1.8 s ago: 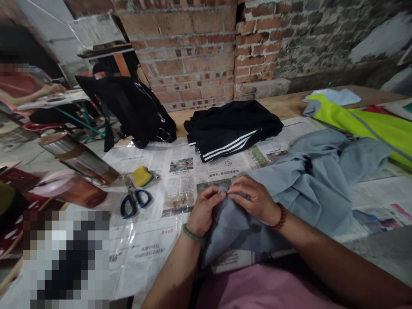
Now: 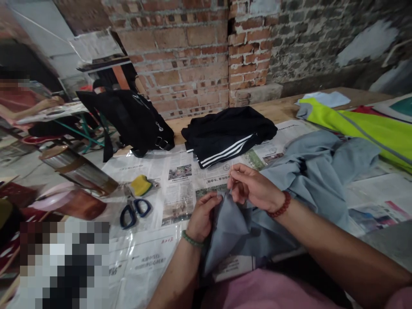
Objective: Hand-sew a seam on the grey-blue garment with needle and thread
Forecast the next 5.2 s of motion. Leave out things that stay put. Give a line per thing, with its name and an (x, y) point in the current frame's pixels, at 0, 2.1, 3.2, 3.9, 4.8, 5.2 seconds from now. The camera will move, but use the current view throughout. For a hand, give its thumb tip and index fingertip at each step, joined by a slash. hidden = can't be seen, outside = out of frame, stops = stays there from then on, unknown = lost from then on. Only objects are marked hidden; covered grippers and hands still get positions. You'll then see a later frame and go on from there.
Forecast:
grey-blue garment: (297, 189) (297, 181) (301, 188) (290, 192) (297, 187) (290, 194)
sewing needle with thread: (230, 174) hidden hidden hidden (262, 192) (241, 209)
left hand: (224, 198)/(221, 198) (249, 245)/(251, 245) (228, 206)/(229, 206) (160, 201)/(159, 192) (237, 202)/(242, 200) (236, 201)/(240, 200)
right hand: (231, 173)/(231, 176) (275, 187)/(271, 194) (321, 148)/(315, 151) (256, 178)/(253, 181) (265, 192)/(259, 191) (248, 216)/(244, 221)

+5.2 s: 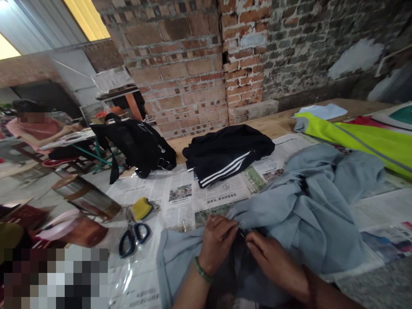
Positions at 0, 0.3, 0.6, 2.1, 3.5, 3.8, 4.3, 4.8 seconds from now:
grey-blue garment: (293, 219) (294, 220) (293, 220) (295, 218) (286, 230) stops
sewing needle with thread: (243, 235) (246, 232) (245, 227) (242, 214) (256, 156) (265, 144) (281, 126) (293, 113)
right hand: (250, 244)/(247, 249) (250, 239)/(249, 245) (250, 235)/(247, 240) (241, 205)/(244, 212) (251, 160)/(254, 160) (263, 147)/(263, 146) (277, 130)/(278, 130) (284, 119)/(286, 118)

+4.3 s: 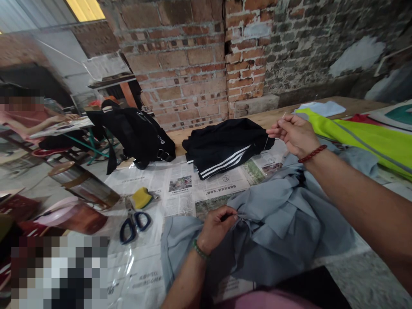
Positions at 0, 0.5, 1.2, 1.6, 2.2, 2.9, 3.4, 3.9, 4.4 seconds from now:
grey-blue garment: (283, 216) (283, 217) (281, 216) (288, 199) (289, 204) (297, 202) (300, 204) stops
sewing needle with thread: (283, 118) (295, 105) (242, 180) (237, 207) (242, 206) (243, 203) (243, 203) (243, 205) (242, 208)
left hand: (238, 217)/(239, 219) (238, 217)/(239, 219) (238, 218)/(240, 218) (235, 218)/(237, 217) (236, 213)/(235, 216) (224, 207)/(227, 202) (242, 223)/(245, 221) (240, 241)/(244, 246) (237, 236)/(237, 242)
right hand: (279, 122)/(280, 121) (286, 111)/(288, 110) (248, 182)/(241, 182) (246, 205)/(237, 207) (249, 206)/(245, 210) (246, 205)/(240, 208) (248, 214)/(242, 215) (247, 219)/(242, 215) (248, 218)/(242, 215)

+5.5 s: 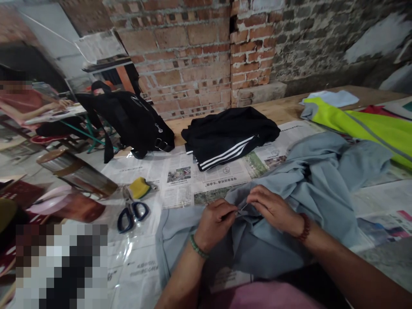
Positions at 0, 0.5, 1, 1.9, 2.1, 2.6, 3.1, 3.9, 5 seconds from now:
right hand: (254, 203)/(247, 205) (252, 204)/(238, 202) (246, 201)/(244, 192) (246, 199)/(245, 201) (244, 200)/(244, 203) (242, 206)/(243, 211) (241, 203)/(237, 197) (248, 208)/(246, 211) (248, 207)/(247, 211)

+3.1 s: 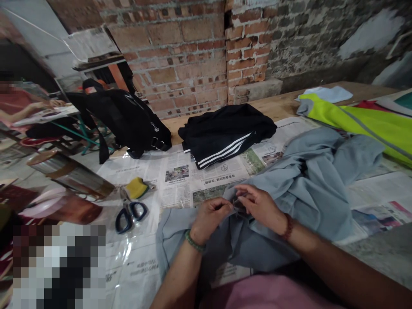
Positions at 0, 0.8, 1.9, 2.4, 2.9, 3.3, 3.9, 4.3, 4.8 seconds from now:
grey-blue garment: (291, 194) (292, 192) (294, 191) (293, 194) (292, 195) (293, 194) (285, 210) (284, 205) (284, 204)
sewing needle with thread: (236, 197) (240, 203) (243, 203) (236, 206) (235, 203) (237, 189) (242, 161) (248, 132) (251, 120)
right hand: (240, 199)/(235, 194) (246, 204)/(244, 207) (246, 203)/(245, 207) (244, 212)/(238, 207) (241, 203)/(237, 208) (244, 191)/(240, 195) (244, 163)/(242, 160) (247, 137)/(246, 137) (253, 121)/(249, 120)

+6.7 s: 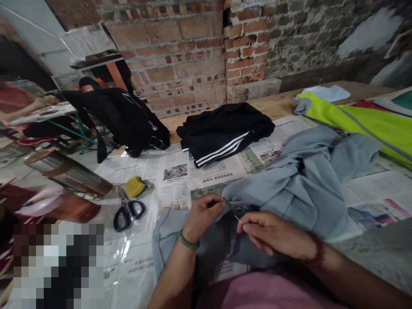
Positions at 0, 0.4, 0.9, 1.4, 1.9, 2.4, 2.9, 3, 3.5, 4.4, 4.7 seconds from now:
grey-blue garment: (288, 193) (287, 193) (286, 196) (286, 195) (285, 195) (285, 195) (287, 187) (287, 189) (287, 191) (280, 208) (280, 204)
sewing needle with thread: (238, 219) (234, 214) (233, 213) (233, 212) (233, 211) (233, 205) (239, 192) (234, 198) (232, 195) (233, 159) (236, 140)
left hand: (226, 204)/(225, 206) (226, 204)/(226, 205) (223, 200)/(222, 204) (224, 200)/(223, 204) (227, 206)/(227, 207) (233, 210)/(235, 211) (232, 208)/(237, 208) (232, 208)/(238, 207) (231, 204)/(233, 204) (232, 205)/(230, 205) (232, 204)/(229, 204)
right hand: (246, 229)/(242, 237) (235, 220)/(232, 226) unknown

